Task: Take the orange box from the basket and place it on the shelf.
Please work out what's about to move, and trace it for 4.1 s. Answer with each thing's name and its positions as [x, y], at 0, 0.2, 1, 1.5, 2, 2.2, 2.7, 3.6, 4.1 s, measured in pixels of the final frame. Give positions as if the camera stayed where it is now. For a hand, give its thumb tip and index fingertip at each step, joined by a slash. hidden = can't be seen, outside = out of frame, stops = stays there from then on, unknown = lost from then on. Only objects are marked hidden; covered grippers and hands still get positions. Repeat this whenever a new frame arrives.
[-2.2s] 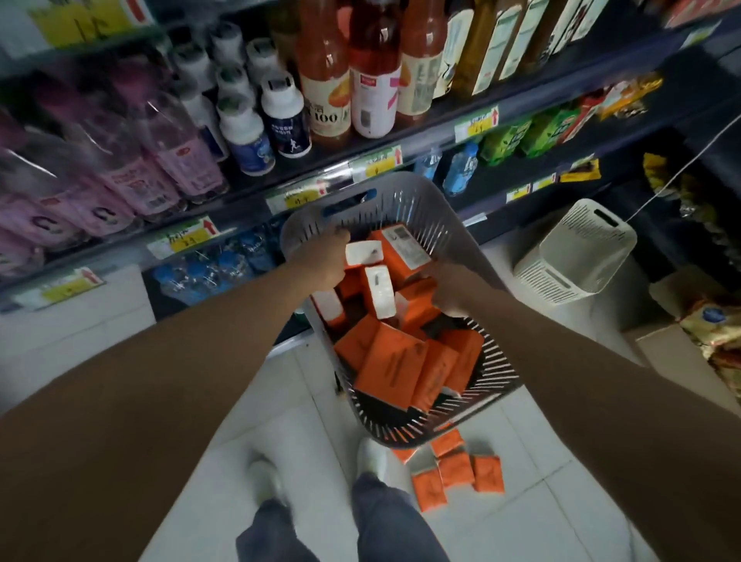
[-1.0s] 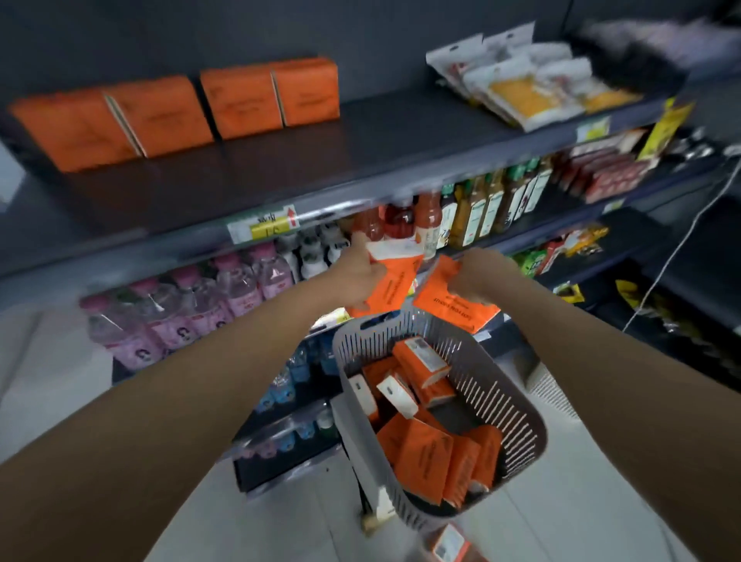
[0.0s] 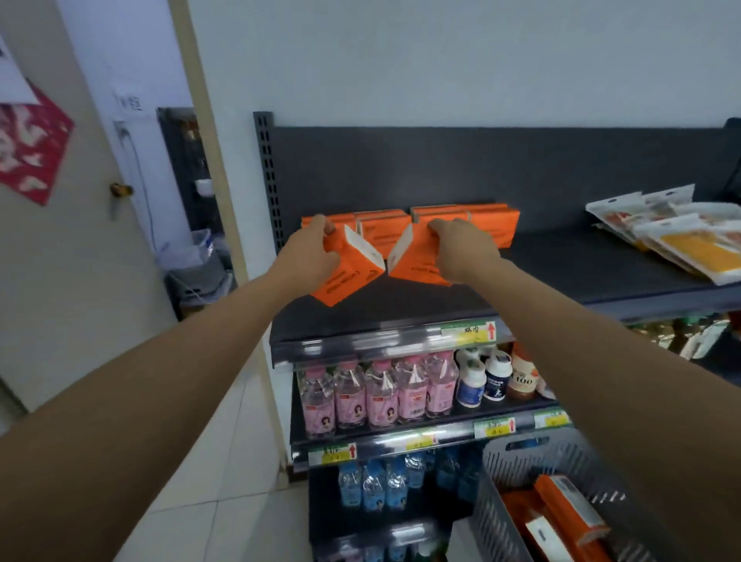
orange tissue pack: [347, 267] [343, 252] [338, 246] [338, 246] [330, 246] stops
orange tissue pack: [421, 255] [408, 244] [389, 245] stops
orange tissue pack: [546, 540] [546, 540] [546, 540] [546, 540] [546, 540] [546, 540] [546, 540] [544, 545] [544, 557]
left hand: [333, 250]/[333, 228] [335, 238]/[339, 221] [340, 240]/[333, 218] [337, 241]/[327, 216] [348, 245]/[350, 225] [392, 269]/[399, 254] [577, 469]/[580, 453] [542, 538]/[550, 518] [553, 543]/[554, 529]
right hand: [446, 251]/[432, 225] [428, 234]/[413, 219] [395, 231]/[385, 219] [389, 236]/[382, 216] [412, 232]/[401, 216] [436, 251]/[430, 240] [647, 470]/[623, 456] outside outside

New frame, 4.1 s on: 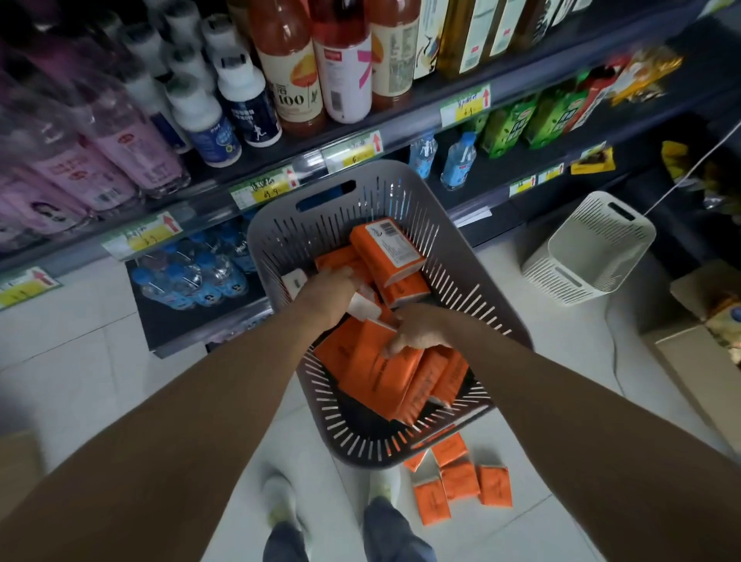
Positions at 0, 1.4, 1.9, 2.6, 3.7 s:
orange tissue pack: [361, 304] hidden hidden outside outside
orange tissue pack: [380, 369] hidden hidden outside outside

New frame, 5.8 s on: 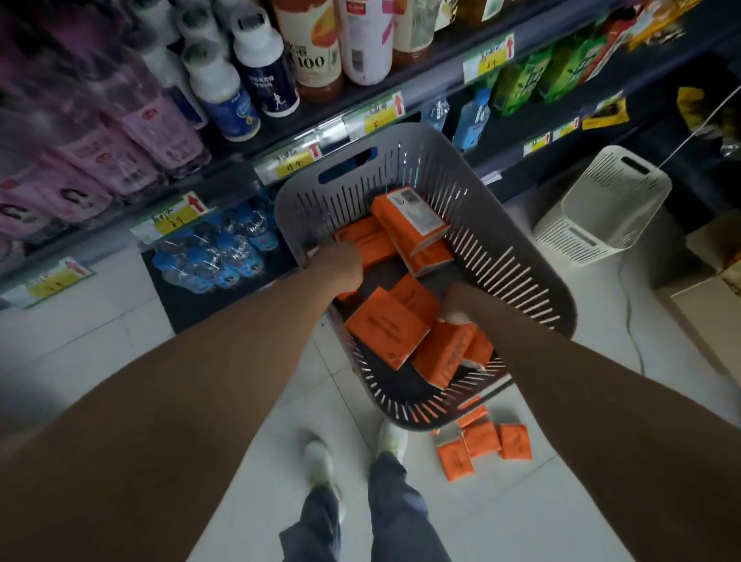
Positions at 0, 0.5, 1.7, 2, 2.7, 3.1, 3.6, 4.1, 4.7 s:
orange tissue pack: [345, 291] [344, 281] hidden hidden outside outside outside outside outside
orange tissue pack: [443, 351] [462, 309] hidden hidden hidden outside outside outside outside
right hand: [440, 313]/[448, 305] [446, 279]/[446, 273] unknown

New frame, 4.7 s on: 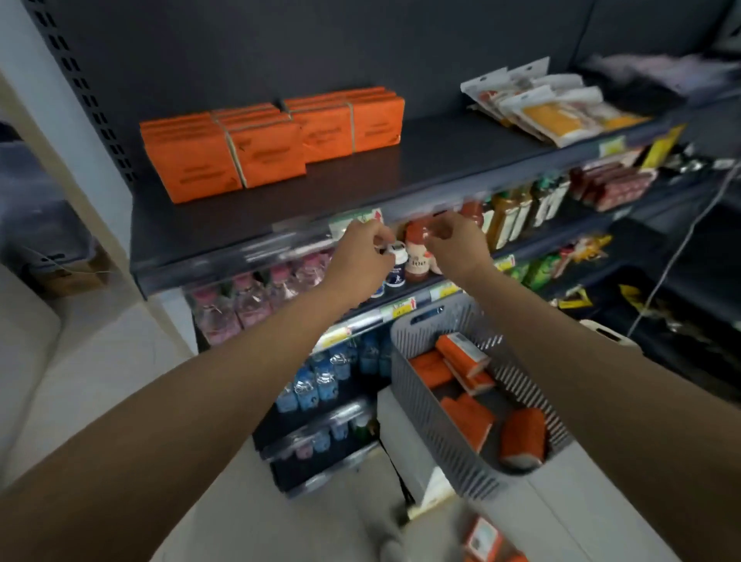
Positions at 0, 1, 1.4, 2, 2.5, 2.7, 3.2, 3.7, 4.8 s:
orange tissue pack: [465, 423] [460, 427] [459, 438] [459, 372] [441, 283] [418, 241] [384, 154] [350, 149] [335, 132]
orange tissue pack: [462, 353] [450, 360] [446, 359] [459, 326] [467, 240] [457, 192] [419, 128] [390, 133] [377, 138]
left hand: [389, 254]/[391, 242] [460, 405]/[449, 394] [452, 414]/[446, 396] [451, 362]/[456, 353] [429, 278]/[427, 255] [402, 234]/[398, 211] [363, 157]/[355, 130] [328, 153]/[320, 131] [311, 133]/[294, 98]
right hand: [429, 239]/[424, 229] [476, 366]/[472, 350] [458, 371]/[465, 338] [484, 324]/[491, 317] [499, 228]/[497, 215] [491, 190]/[490, 170] [458, 118]/[459, 103] [431, 114]/[423, 97] [396, 131]/[409, 120]

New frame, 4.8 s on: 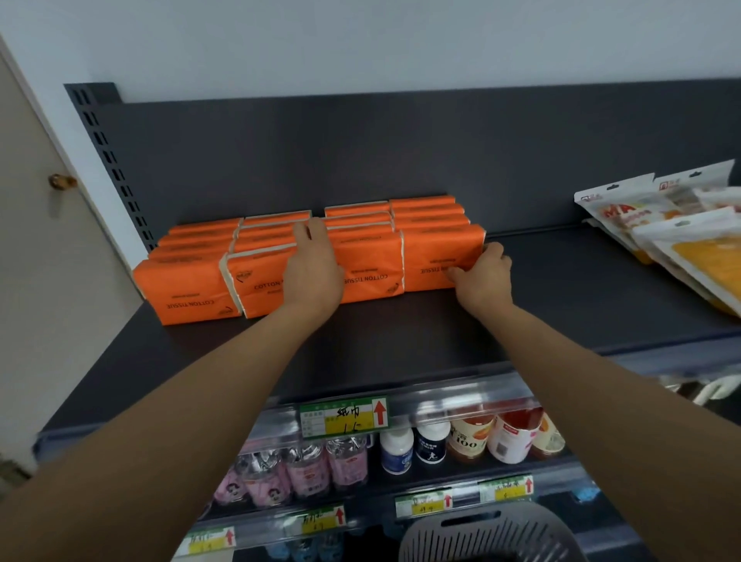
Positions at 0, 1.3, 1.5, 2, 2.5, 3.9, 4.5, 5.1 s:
orange tissue pack: outside outside outside outside outside [336, 373] [201, 320] [189, 307]
orange tissue pack: outside outside outside outside outside [467, 361] [319, 300] [261, 293]
left hand: [332, 265]/[320, 224] outside outside outside outside [312, 432]/[282, 372] [155, 353]/[126, 318] [148, 329]/[141, 298]
right hand: [455, 268]/[479, 253] outside/[544, 553] outside outside outside [462, 375]/[504, 332] [325, 310]/[348, 279] [276, 303]/[295, 281]

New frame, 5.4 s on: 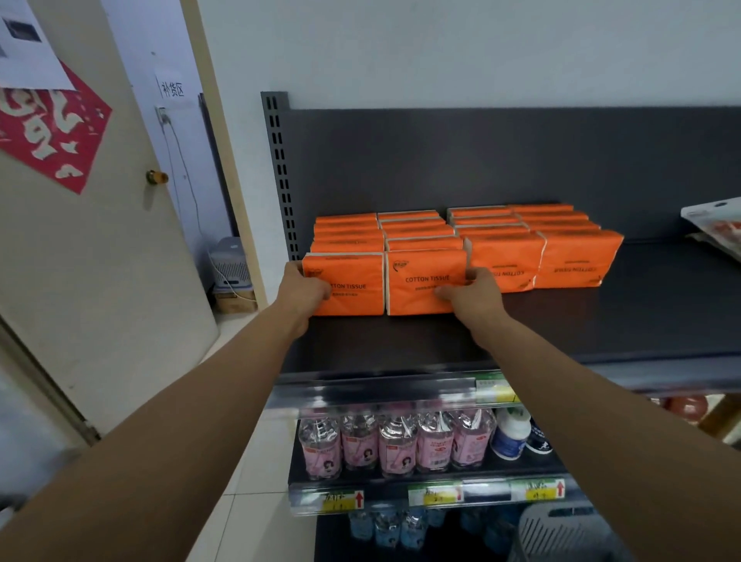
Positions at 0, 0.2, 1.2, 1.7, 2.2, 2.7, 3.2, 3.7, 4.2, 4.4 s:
orange tissue pack: outside outside outside outside outside outside [690, 412] [547, 273] [519, 272] [519, 271]
orange tissue pack: outside outside outside outside outside outside outside [660, 280] [592, 280] [584, 274]
left hand: [326, 297]/[314, 269] [329, 295]/[314, 269] outside outside outside outside/[619, 528] [693, 407]/[651, 352] [534, 290]/[514, 257] [510, 283]/[482, 254] [515, 274]/[477, 261]
right hand: [436, 285]/[458, 272] [438, 286]/[464, 271] outside unknown

